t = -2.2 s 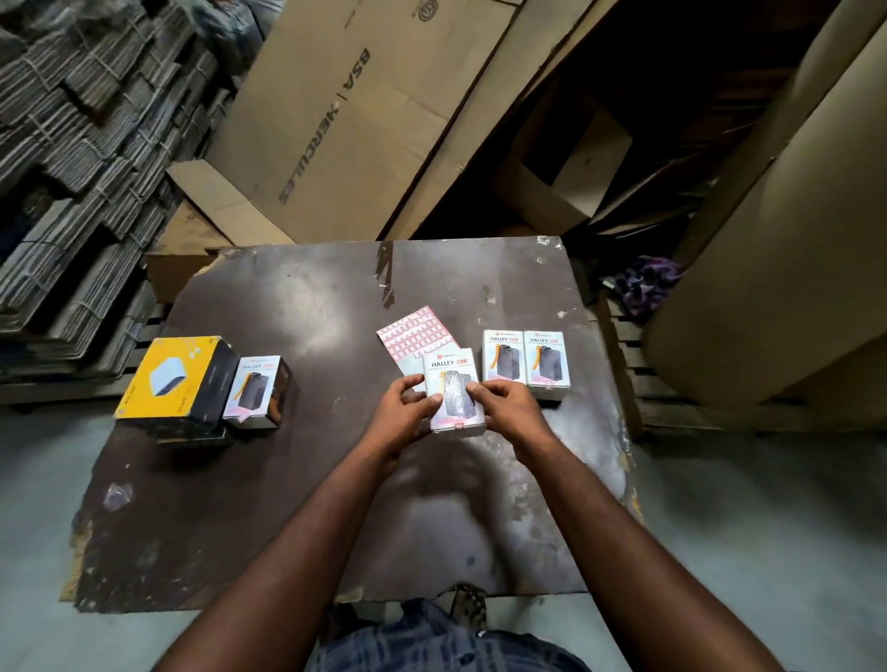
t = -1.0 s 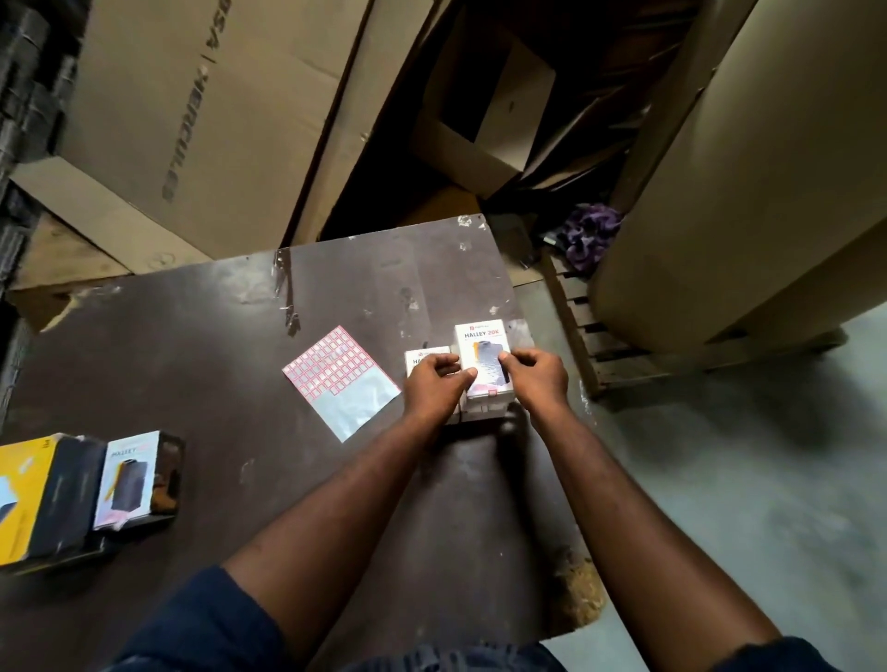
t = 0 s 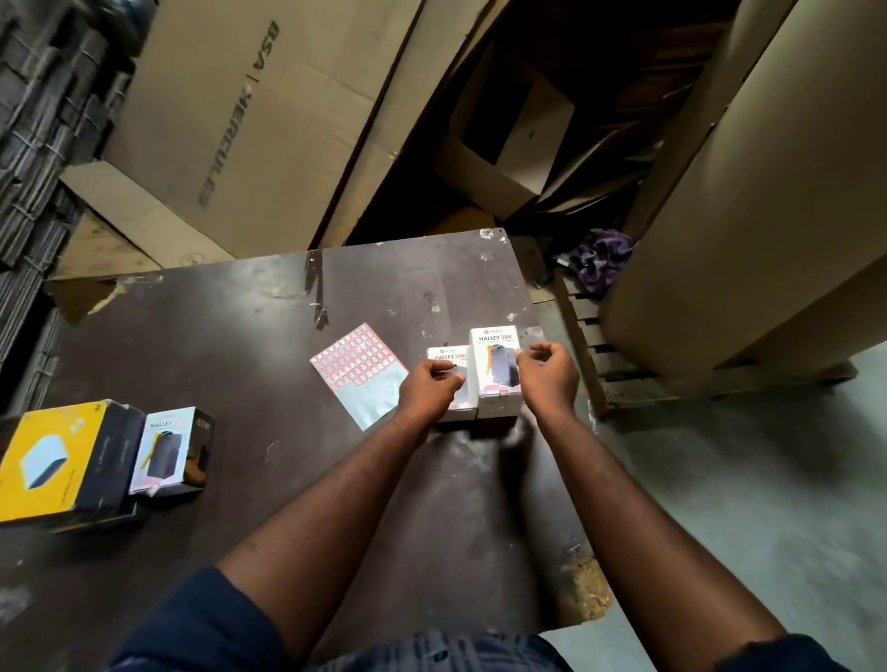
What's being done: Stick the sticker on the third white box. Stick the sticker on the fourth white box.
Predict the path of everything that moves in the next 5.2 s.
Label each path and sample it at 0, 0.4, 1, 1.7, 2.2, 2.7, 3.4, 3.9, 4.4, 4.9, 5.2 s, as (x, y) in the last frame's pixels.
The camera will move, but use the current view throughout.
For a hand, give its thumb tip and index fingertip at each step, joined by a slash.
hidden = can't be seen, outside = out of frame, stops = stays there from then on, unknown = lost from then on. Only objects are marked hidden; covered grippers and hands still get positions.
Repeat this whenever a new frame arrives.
white Halley charger box: (169, 452) (169, 452) (168, 450) (199, 436) (245, 439) (211, 391) (201, 400) (169, 411) (153, 409) (116, 393) (114, 395)
left hand: (463, 375)/(453, 368) (347, 404)/(344, 399) (147, 490)/(142, 456) (162, 480)/(166, 456) (200, 446)/(206, 455) (170, 399)/(191, 406) (149, 409)/(174, 416) (103, 418)/(120, 427) (81, 421)/(93, 427) (52, 396)/(75, 404) (48, 394)/(89, 406)
right hand: (521, 353)/(529, 349) (397, 370)/(397, 364) (179, 474)/(194, 465) (192, 453)/(200, 467) (238, 447)/(253, 442) (180, 441)/(193, 409) (160, 435)/(162, 429) (147, 408)/(141, 415) (56, 465)/(59, 441) (49, 420)/(50, 418) (29, 417)/(22, 428)

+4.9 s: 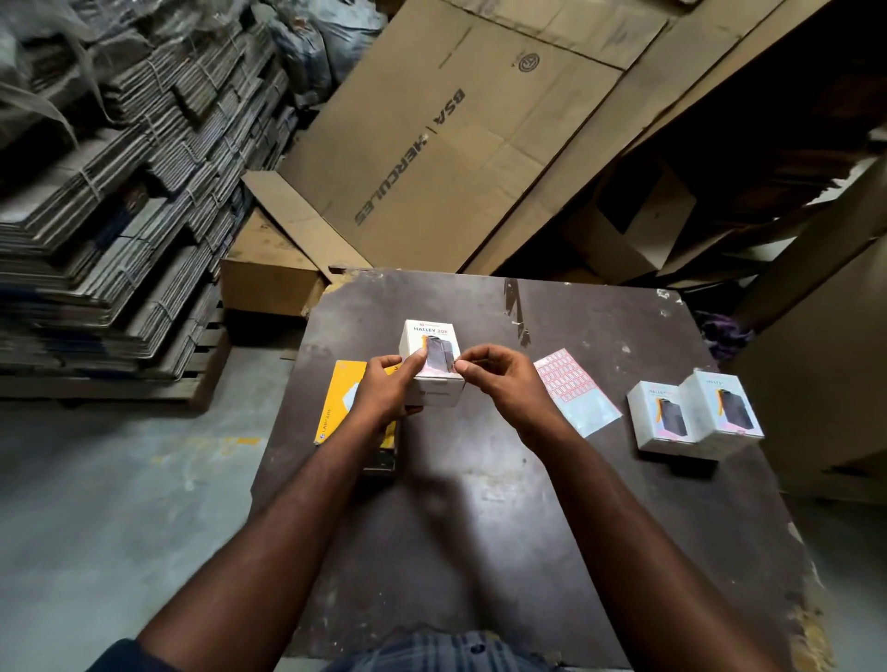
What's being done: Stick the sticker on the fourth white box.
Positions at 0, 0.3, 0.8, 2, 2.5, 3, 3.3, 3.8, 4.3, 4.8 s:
white Halley charger box: (432, 359) (433, 359) (434, 360) (439, 360) (440, 361) (444, 363) (448, 362) (457, 363) (463, 376) (483, 403)
left hand: (423, 348)/(406, 360) (424, 345)/(420, 364) (422, 342)/(431, 361) (435, 352)/(439, 362) (437, 350)/(438, 360) (441, 352)/(442, 365) (444, 353)/(444, 365) (452, 355)/(440, 363) (458, 370)/(454, 378) (477, 398)/(479, 406)
right hand: (457, 364)/(455, 363) (443, 358)/(441, 365) (445, 356)/(439, 364) (441, 371)/(443, 363) (446, 366)/(446, 365) (449, 365)/(449, 366) (453, 364)/(452, 355) (459, 363)/(482, 333) (459, 385)/(462, 364) (487, 402)/(488, 395)

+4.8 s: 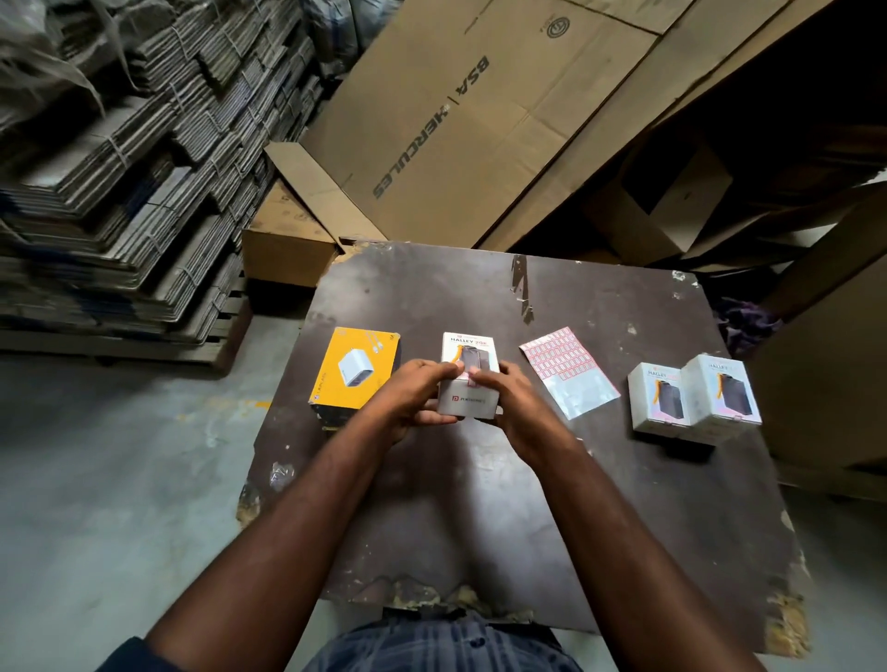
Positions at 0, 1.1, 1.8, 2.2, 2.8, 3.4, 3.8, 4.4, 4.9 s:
white Halley charger box: (468, 373) (546, 379) (536, 347) (536, 339) (552, 346) (573, 334) (558, 343) (549, 355) (564, 366)
left hand: (461, 367)/(464, 376) (537, 368)/(538, 376) (530, 351)/(518, 350) (525, 352)/(534, 343) (560, 358)/(554, 349) (546, 348)/(535, 321) (546, 341)/(515, 321) (551, 357)/(527, 320) (565, 360)/(543, 302)
right hand: (471, 371)/(475, 366) (550, 383)/(546, 356) (551, 345)/(546, 340) (551, 345)/(546, 329) (576, 341)/(558, 330) (593, 325)/(574, 326) (589, 366)/(555, 353) (580, 330)/(584, 313) (580, 327)/(581, 322)

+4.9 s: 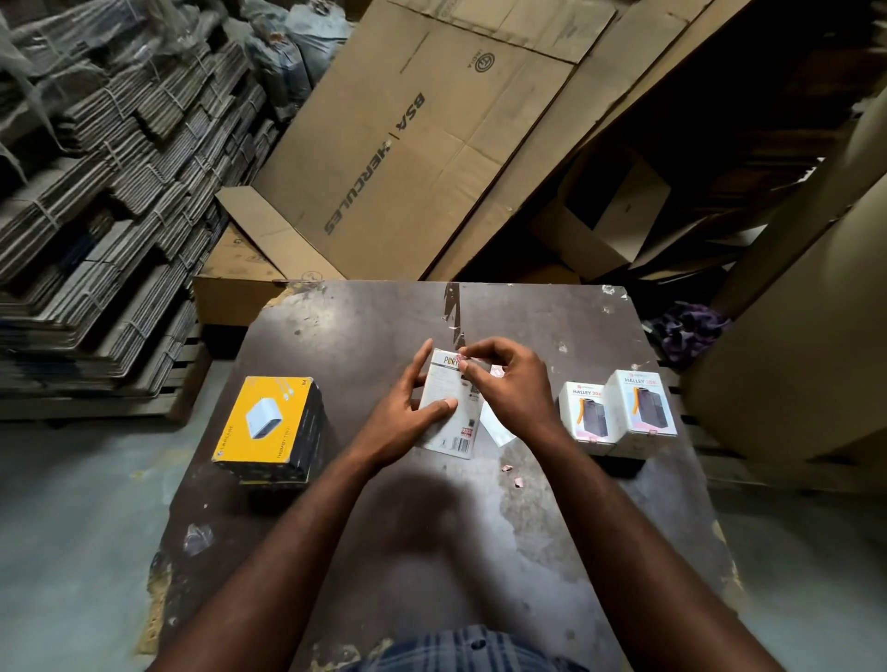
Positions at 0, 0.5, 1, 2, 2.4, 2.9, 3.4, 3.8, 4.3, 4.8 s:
white Halley charger box: (452, 402) (447, 409) (447, 417) (449, 422) (450, 421) (455, 426) (465, 444) (462, 443) (457, 435) (457, 429)
left hand: (452, 396)/(429, 339) (444, 387)/(441, 354) (445, 392)/(443, 368) (448, 397)/(447, 373) (450, 397)/(447, 373) (455, 407)/(454, 382) (462, 432)/(466, 406) (458, 428)/(456, 402) (454, 416)/(450, 388) (451, 410)/(447, 380)
right hand: (464, 361)/(465, 356) (475, 356)/(478, 357) (466, 383)/(464, 372) (469, 376)/(466, 375) (469, 376)/(465, 375) (470, 390)/(471, 380) (484, 424)/(477, 405) (473, 400)/(475, 395) (455, 392)/(474, 375) (462, 387)/(478, 370)

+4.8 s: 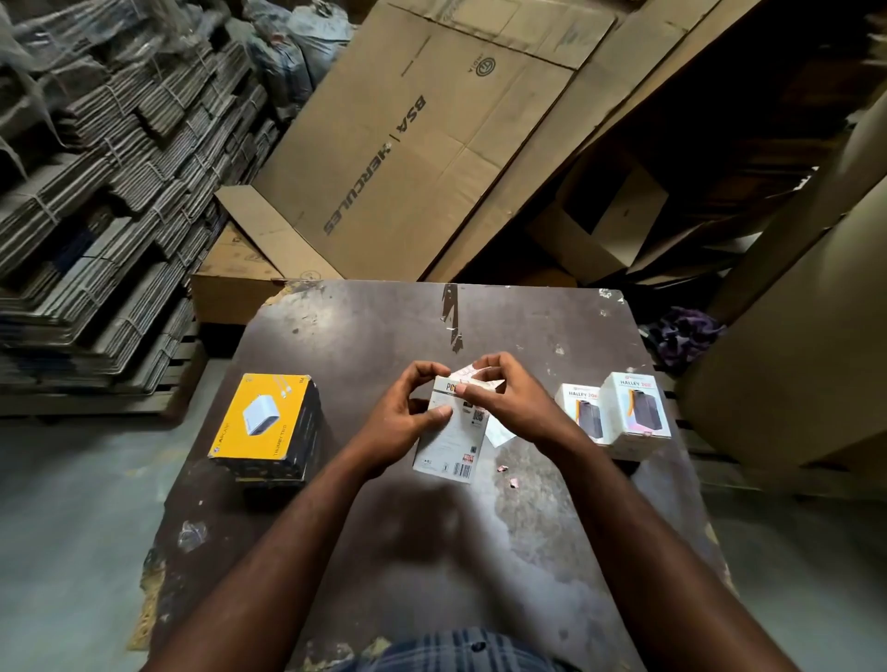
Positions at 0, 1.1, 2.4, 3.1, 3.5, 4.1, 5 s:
white Halley charger box: (453, 427) (453, 408) (590, 413) stops
left hand: (448, 408)/(444, 379) (428, 400)/(417, 372) (585, 397)/(570, 393) (579, 393)/(577, 388) (590, 389)/(574, 390) (588, 402)/(572, 391) (583, 407)/(566, 399)
right hand: (459, 386)/(475, 369) (435, 397)/(441, 387) (606, 411)/(615, 401) (602, 404)/(615, 401) (608, 403)/(618, 394) (640, 438)/(628, 397) (648, 441)/(632, 408)

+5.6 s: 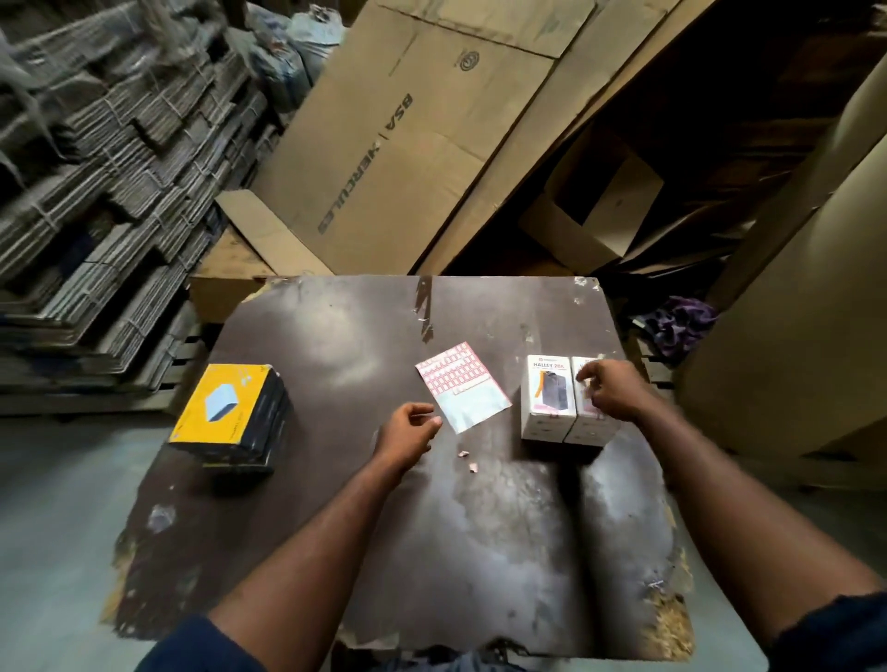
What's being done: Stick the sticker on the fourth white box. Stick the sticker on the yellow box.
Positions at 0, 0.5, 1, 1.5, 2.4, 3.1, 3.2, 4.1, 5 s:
yellow product box: (223, 405) (223, 405) (228, 405) (239, 391) (253, 332) (279, 395) (292, 398) (399, 419) (378, 397)
left hand: (437, 419)/(434, 411) (336, 399)/(336, 395) (209, 410)/(190, 395) (204, 393)/(196, 390) (223, 352)/(221, 313) (238, 345)/(258, 345) (256, 348)/(274, 350) (378, 364)/(378, 369) (350, 345)/(352, 370)
right hand: (593, 389)/(581, 381) (378, 402)/(379, 398) (233, 408)/(246, 416) (227, 386)/(264, 396) (262, 318)/(267, 307) (298, 343)/(312, 319) (311, 349)/(310, 328) (412, 354)/(410, 351) (412, 308)/(410, 312)

